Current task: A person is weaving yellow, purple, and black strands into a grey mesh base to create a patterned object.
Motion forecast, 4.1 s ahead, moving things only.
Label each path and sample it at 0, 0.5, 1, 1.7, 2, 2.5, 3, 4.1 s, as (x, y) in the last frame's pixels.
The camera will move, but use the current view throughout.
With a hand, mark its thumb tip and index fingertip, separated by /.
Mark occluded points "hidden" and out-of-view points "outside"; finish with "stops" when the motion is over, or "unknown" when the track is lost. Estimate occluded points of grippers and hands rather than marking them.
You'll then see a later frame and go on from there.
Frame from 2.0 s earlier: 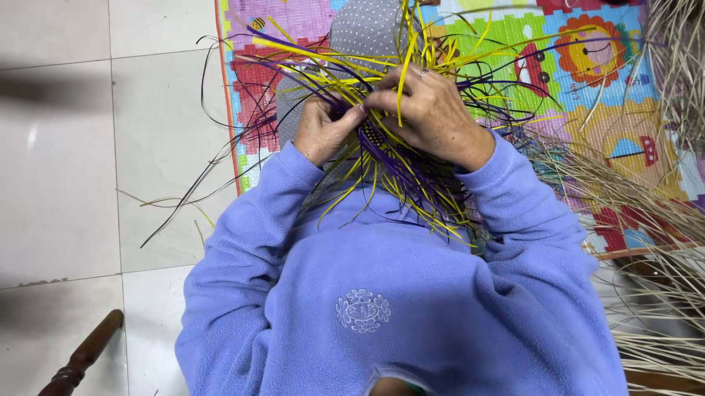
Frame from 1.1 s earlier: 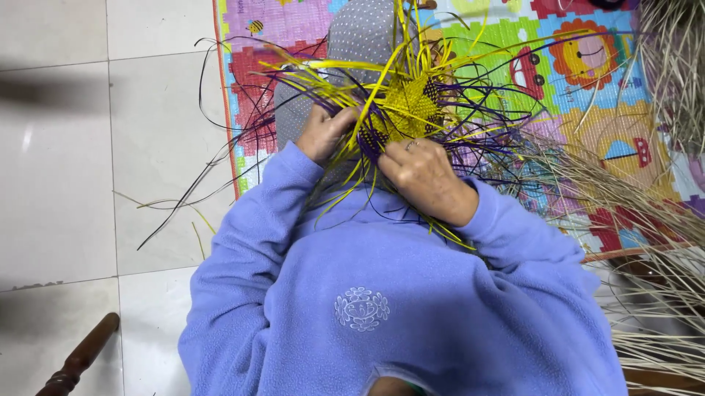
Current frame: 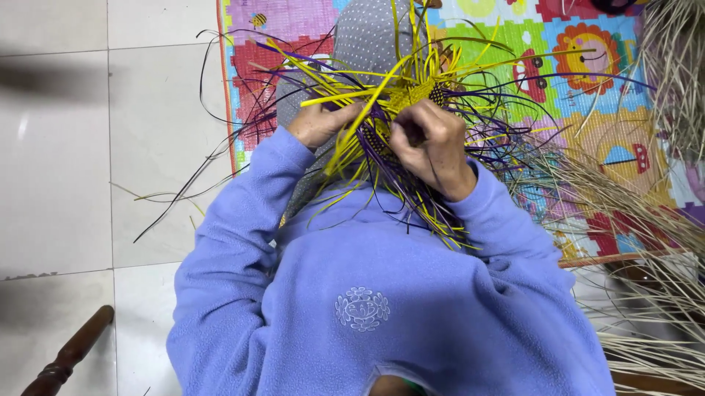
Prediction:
yellow and purple woven piece with loose strands: (401, 114) (409, 117) (409, 124) (410, 124) (409, 125) (409, 120) (411, 120) (410, 128)
left hand: (359, 116)/(357, 106) (371, 101)/(366, 103) (372, 106)/(374, 110) (368, 103)/(371, 116) (373, 119)/(376, 111) (378, 111)/(376, 109) (375, 112)/(374, 113) (378, 118)/(382, 115)
right hand: (393, 125)/(399, 125) (474, 231)/(457, 216) (380, 113)/(385, 101) (396, 116)/(387, 111) (394, 118)/(397, 109) (392, 129)/(397, 119) (391, 131)/(394, 128) (389, 104)/(369, 96)

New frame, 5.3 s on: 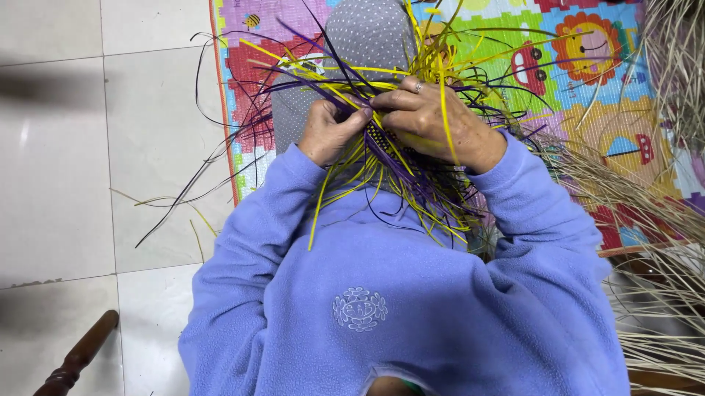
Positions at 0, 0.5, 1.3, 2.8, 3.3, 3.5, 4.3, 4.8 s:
yellow and purple woven piece with loose strands: (400, 123) (402, 123) (408, 126) (425, 119) (411, 124) (408, 121) (400, 120) (400, 117)
left hand: (367, 115)/(365, 110) (366, 116)/(368, 113) (359, 123)/(357, 125) (361, 120)/(360, 124) (364, 121)/(362, 124) (368, 124)/(364, 122) (363, 117)/(358, 125) (358, 115)/(357, 116)
right hand: (389, 121)/(385, 124) (391, 120)/(387, 113) (377, 113)/(376, 116) (387, 112)/(379, 110) (386, 117)/(376, 121) (373, 108)/(369, 110) (378, 115)/(370, 115) (382, 114)/(384, 108)

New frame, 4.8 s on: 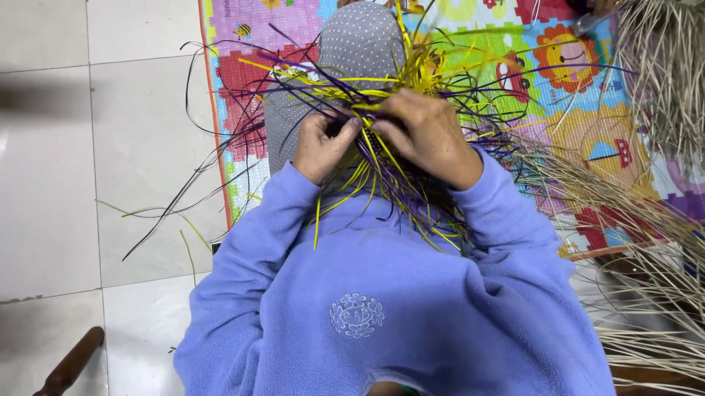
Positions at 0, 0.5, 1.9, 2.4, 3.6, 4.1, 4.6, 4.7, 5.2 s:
yellow and purple woven piece with loose strands: (397, 125) (400, 122) (387, 113) (390, 116) (396, 128) (399, 122) stops
left hand: (355, 124)/(354, 125) (362, 114)/(361, 126) (336, 107)/(337, 117) (343, 109)/(340, 114) (351, 131)/(347, 123) (293, 165)/(293, 162) (274, 179)/(271, 176) (270, 177)/(269, 174) (311, 138)/(316, 128)
right hand: (379, 123)/(381, 117) (381, 133)/(384, 120) (470, 155)/(469, 155) (451, 196)/(456, 195) (365, 119)/(363, 113) (378, 109)/(372, 105) (378, 105)/(370, 101) stops

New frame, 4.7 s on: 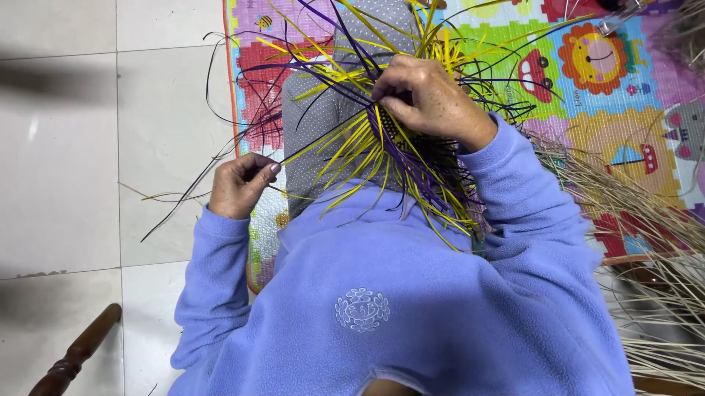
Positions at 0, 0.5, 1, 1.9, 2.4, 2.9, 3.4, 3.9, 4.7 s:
left hand: (276, 172)/(275, 169) (319, 133)/(324, 124) (331, 130)/(328, 134) (321, 139)/(315, 144) (322, 140)/(317, 144) (328, 128)/(330, 124) (364, 105)/(365, 103) (365, 108)/(366, 110) (368, 112)/(366, 114)
right hand: (389, 101)/(380, 97) (391, 101)/(383, 95) (381, 99)/(371, 96) (384, 95)/(373, 93) (386, 94)/(375, 95) (385, 97)/(373, 98) (386, 97)/(377, 92) (386, 111)/(378, 103) (382, 155)/(382, 161)

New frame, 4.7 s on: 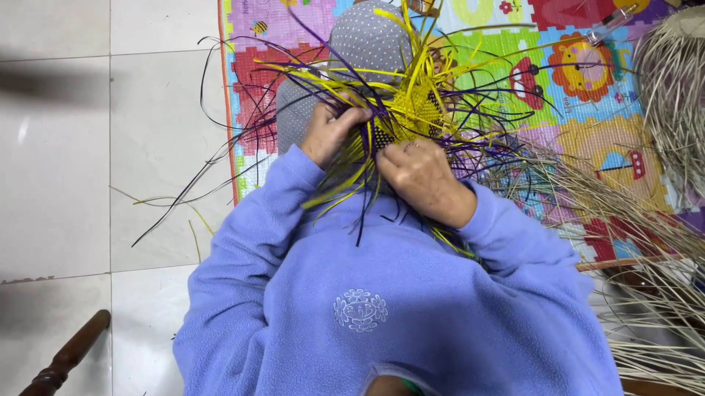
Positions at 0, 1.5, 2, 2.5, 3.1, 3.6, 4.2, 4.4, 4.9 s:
yellow and purple woven piece with loose strands: (403, 117) (399, 123) (397, 130) (402, 129) (413, 130) (410, 133) (412, 129) stops
left hand: (368, 116)/(366, 117) (371, 118)/(366, 120) (370, 116)/(360, 118) (371, 122)/(368, 124) (369, 122)/(370, 124) (368, 135)/(369, 123) (377, 118)/(373, 119) (375, 116)/(374, 118) (376, 123)/(375, 121)
right hand: (381, 158)/(381, 164) (383, 143)/(386, 141) (377, 129)/(374, 115) (379, 124)/(377, 110) (392, 127)/(386, 116) (387, 129)/(380, 120) (385, 127)/(381, 109) (388, 132)/(387, 118) (391, 138)/(400, 135)

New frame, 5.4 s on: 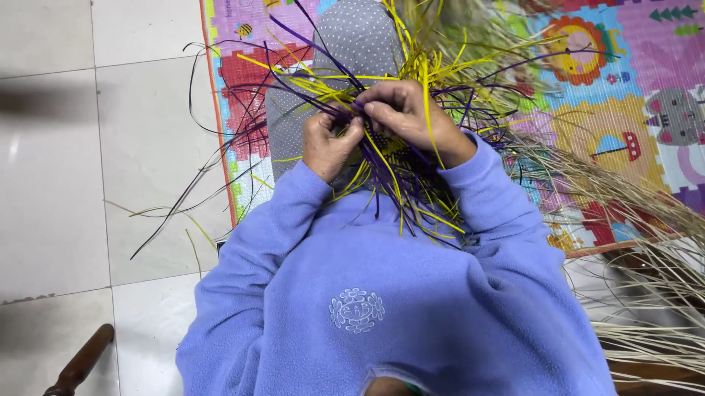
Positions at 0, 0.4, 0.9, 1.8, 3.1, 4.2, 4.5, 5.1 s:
left hand: (357, 122)/(356, 117) (359, 123)/(358, 122) (356, 123)/(353, 121) (355, 119)/(355, 116) (350, 134)/(350, 136) (353, 130)/(350, 123) (353, 124)/(351, 120) (358, 124)/(355, 125)
right hand: (370, 111)/(359, 108) (370, 111)/(355, 108) (361, 121)/(348, 109) (378, 135)/(374, 136) (357, 121)/(356, 115) (349, 106)/(350, 109) (359, 113)/(347, 100) (357, 107)/(355, 111)

